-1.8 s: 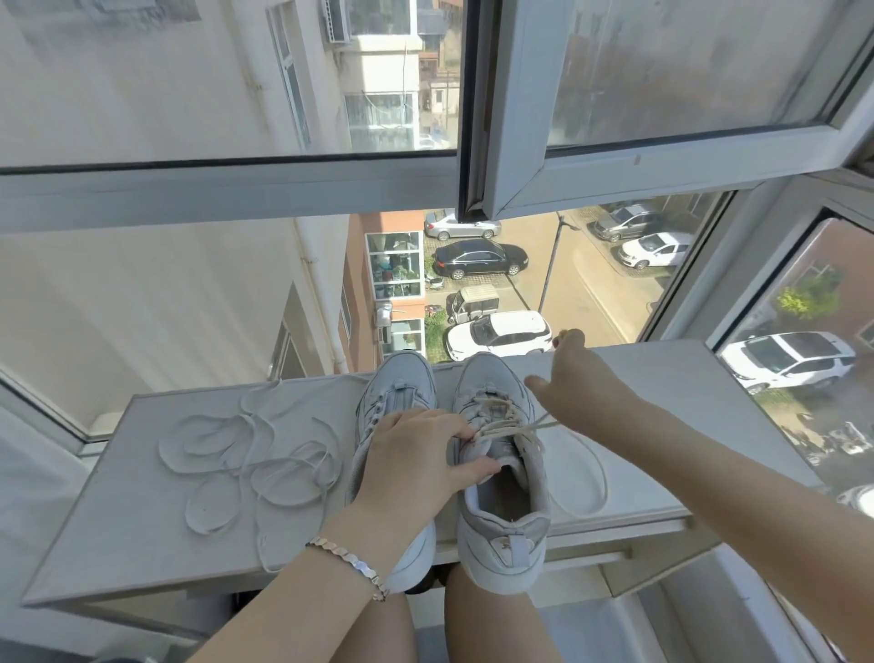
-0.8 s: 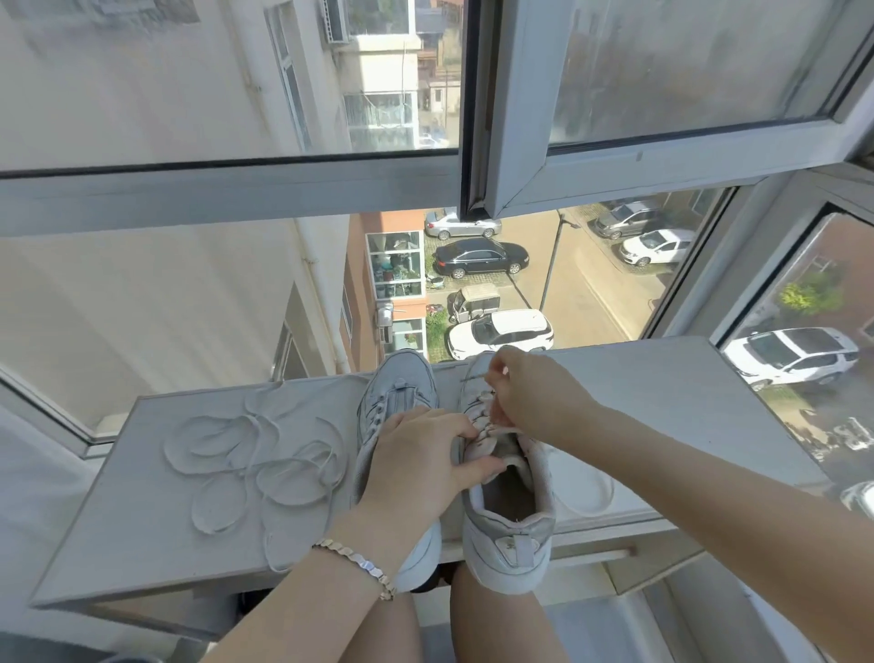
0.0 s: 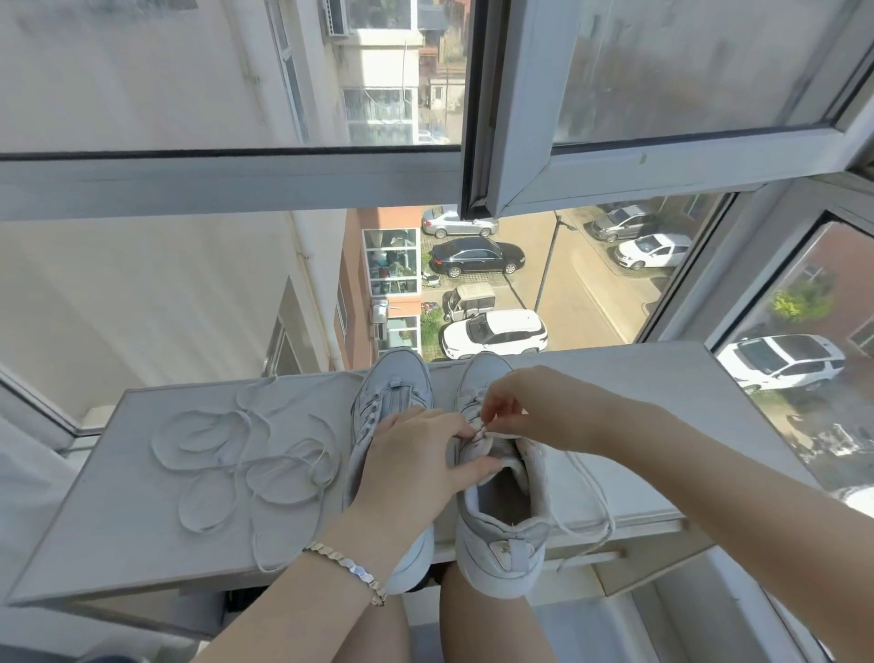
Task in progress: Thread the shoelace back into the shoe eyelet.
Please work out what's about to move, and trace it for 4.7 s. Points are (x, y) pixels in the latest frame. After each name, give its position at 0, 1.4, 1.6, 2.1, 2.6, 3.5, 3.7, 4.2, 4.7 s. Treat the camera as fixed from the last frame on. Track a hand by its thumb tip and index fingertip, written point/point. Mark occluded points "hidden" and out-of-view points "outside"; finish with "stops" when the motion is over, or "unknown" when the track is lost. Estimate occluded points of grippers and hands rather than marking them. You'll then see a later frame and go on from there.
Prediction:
white sneaker with laces: (496, 474) (483, 470) (484, 471) (482, 471) (481, 471) (481, 470) (485, 471) (482, 472) (481, 463)
white shoelace: (488, 428) (482, 416) (480, 424) (490, 409) (481, 426) (474, 421) (491, 405) (499, 416) (494, 404)
left hand: (508, 453)/(484, 422) (470, 440)/(458, 454) (473, 441)/(464, 450) (472, 437)/(456, 456) (474, 443)/(467, 447) (485, 440)/(463, 442) (475, 438)/(464, 450) (474, 440)/(488, 413) (454, 371)/(453, 375)
right hand: (483, 413)/(479, 412) (481, 384)/(449, 369) (461, 410)/(448, 415) (529, 349)/(517, 343) (466, 420)/(449, 419) (470, 412)/(462, 412) (521, 360)/(514, 369) (494, 450)/(522, 452) (494, 435)/(520, 445)

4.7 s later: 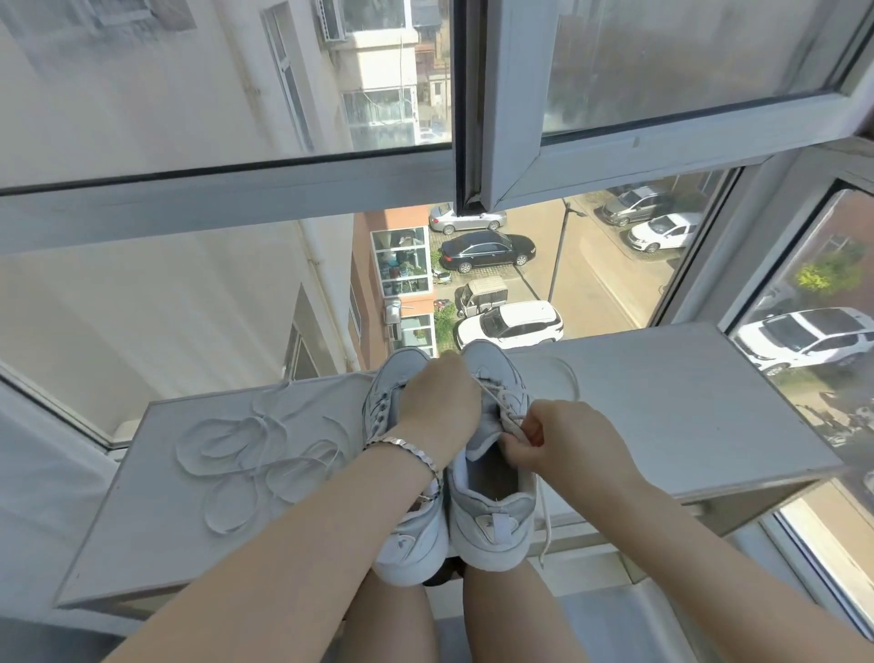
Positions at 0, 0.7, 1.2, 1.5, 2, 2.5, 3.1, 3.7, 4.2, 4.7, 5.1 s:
white shoelace: (500, 396) (465, 389) (458, 387) (465, 384) (490, 386) (478, 384) (468, 387) (469, 388) (460, 390) stops
left hand: (459, 366)/(458, 370) (426, 341)/(436, 348) (419, 339)/(421, 357) (428, 331)/(446, 303) (489, 368)/(477, 366) (467, 363)/(478, 351) (421, 344)/(426, 348) (467, 391)/(463, 354) (468, 398)/(461, 362) (454, 393)/(453, 360) (458, 394)/(454, 371)
right hand: (501, 427)/(527, 435) (503, 419)/(523, 415) (500, 419)/(519, 418) (501, 416)/(522, 418) (498, 417)/(517, 416) (498, 422)/(522, 423) (500, 419)/(521, 424) (482, 408)/(472, 367) (464, 391)/(462, 388) (467, 366)/(456, 367) (465, 351)/(466, 363)

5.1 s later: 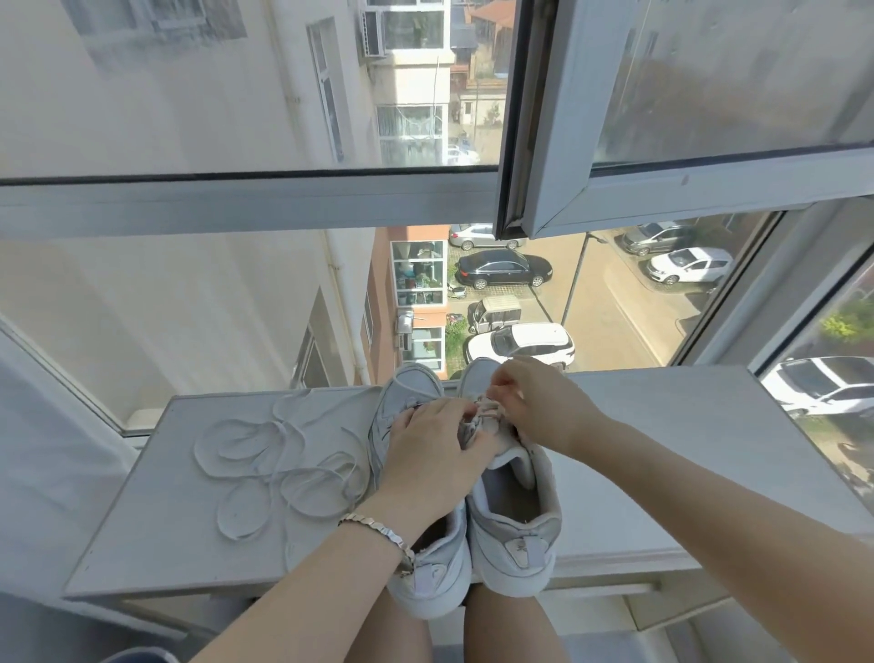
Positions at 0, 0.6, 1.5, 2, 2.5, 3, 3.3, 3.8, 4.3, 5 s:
white shoelace: (488, 407) (483, 419) (490, 420) (523, 415) (502, 416) (502, 411) (496, 420) (521, 423) (497, 422) (533, 452)
left hand: (485, 418)/(481, 393) (493, 421)/(485, 398) (496, 422)/(492, 405) (491, 422)/(493, 400) (495, 420)/(495, 396) (502, 422)/(489, 413) (502, 427)/(481, 425) (487, 440)/(465, 451) (488, 448)/(458, 453) (504, 451)/(494, 454)
right hand: (494, 374)/(494, 386) (481, 399)/(471, 400) (496, 395)/(494, 397) (540, 370)/(511, 348) (520, 379)/(516, 385) (508, 406)/(476, 399) (510, 410)/(488, 407) (542, 379)/(533, 402) (497, 426)/(514, 431) (517, 438)/(533, 426)

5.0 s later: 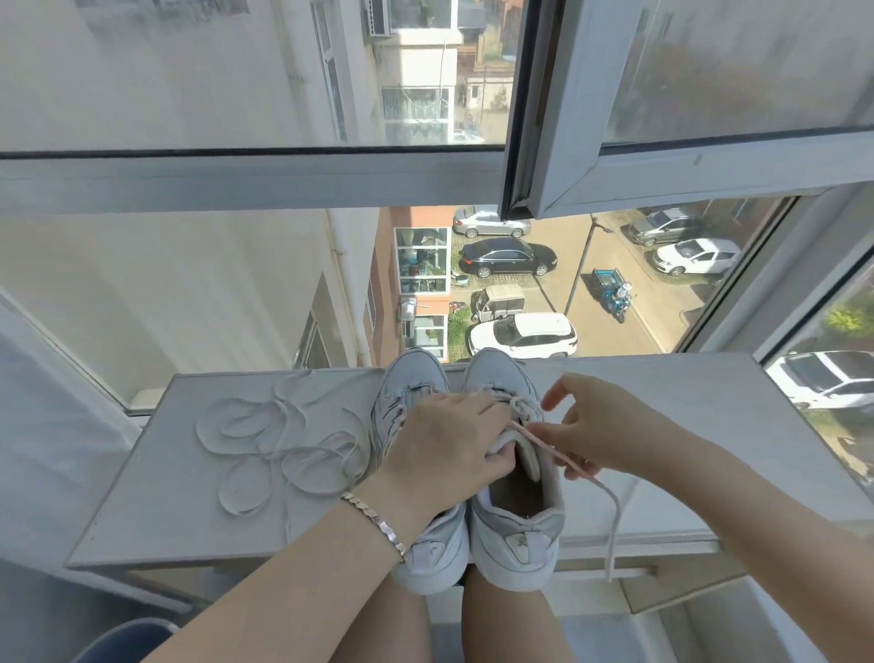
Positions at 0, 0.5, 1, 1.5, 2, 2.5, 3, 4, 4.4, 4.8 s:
white sneaker without laces: (419, 470) (419, 470) (419, 470) (419, 470) (419, 470) (419, 470) (419, 470) (419, 470) (419, 470) (409, 497)
white shoelace: (534, 435) (525, 414) (526, 411) (532, 412) (511, 408) (517, 411) (497, 412) (487, 410) (476, 404) (490, 397)
left hand: (505, 433)/(495, 435) (492, 415)/(489, 412) (505, 425)/(487, 427) (520, 407)/(521, 409) (505, 384)/(512, 394) (518, 407)/(512, 406) (503, 395)/(497, 384) (497, 378)/(473, 380) (463, 365)/(430, 382) (420, 384)/(393, 376)
right hand: (519, 421)/(535, 409) (519, 427)/(512, 406) (536, 392)/(540, 410) (543, 396)/(543, 403) (514, 417)/(524, 427) (514, 417)/(523, 431) (505, 422)/(516, 433) (505, 418)/(512, 426) (523, 423)/(537, 438) (553, 428)/(574, 445)

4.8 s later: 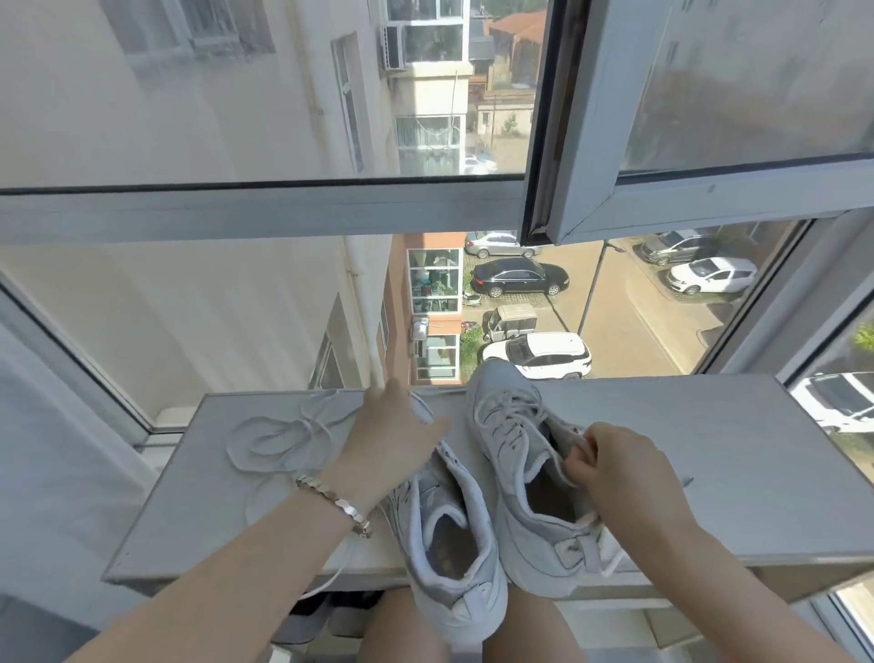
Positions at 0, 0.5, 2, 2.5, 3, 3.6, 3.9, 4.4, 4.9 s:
white sneaker with laces: (531, 477) (527, 477) (527, 489) (528, 490) (528, 489) (524, 489) (527, 491) (525, 486) (510, 489)
white sneaker without laces: (437, 517) (421, 501) (417, 470) stops
white shoelace: (518, 420) (518, 420) (503, 416) (526, 435) (538, 422) (519, 437) (525, 436) (516, 429) (506, 445)
left hand: (443, 404)/(415, 397) (414, 456)/(432, 421) (433, 351)/(447, 362) (534, 405)/(535, 419) (526, 370)/(537, 387) (536, 415)/(540, 421) (514, 391)/(523, 407) (531, 439)/(520, 426) (490, 426)/(493, 415)
right hand: (576, 450)/(597, 467) (559, 444)/(579, 462) (555, 450)/(573, 462) (555, 455)/(568, 459) (556, 454)/(569, 462) (552, 451)/(568, 461) (550, 453)/(563, 462) (536, 450)/(520, 413) (494, 419)/(505, 429)

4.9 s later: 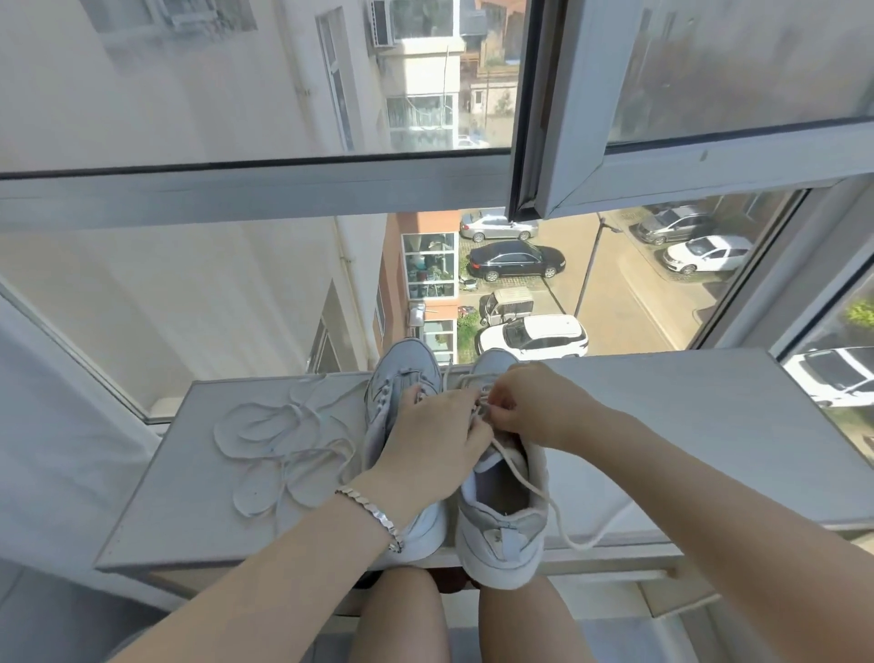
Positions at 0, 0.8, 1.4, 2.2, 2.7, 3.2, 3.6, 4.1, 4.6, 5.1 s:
white shoelace: (496, 424) (502, 415) (504, 420) (531, 402) (565, 407) (554, 406) (539, 412) (563, 398) (535, 413) (515, 403)
left hand: (479, 406)/(483, 395) (473, 407)/(487, 387) (478, 405)/(489, 392) (482, 416)/(487, 395) (485, 412)/(490, 394) (488, 418)/(490, 395) (485, 419)/(488, 393) (489, 418)/(491, 398) (491, 411)/(503, 402) (518, 397)/(498, 398)
right hand: (484, 399)/(495, 409) (508, 397)/(517, 402) (496, 413)/(495, 412) (559, 322)/(533, 376) (670, 354)/(656, 415) (628, 374)/(657, 409) (546, 397)/(533, 389) (593, 345)/(582, 357) (559, 406)/(561, 400) (528, 429)/(537, 457)

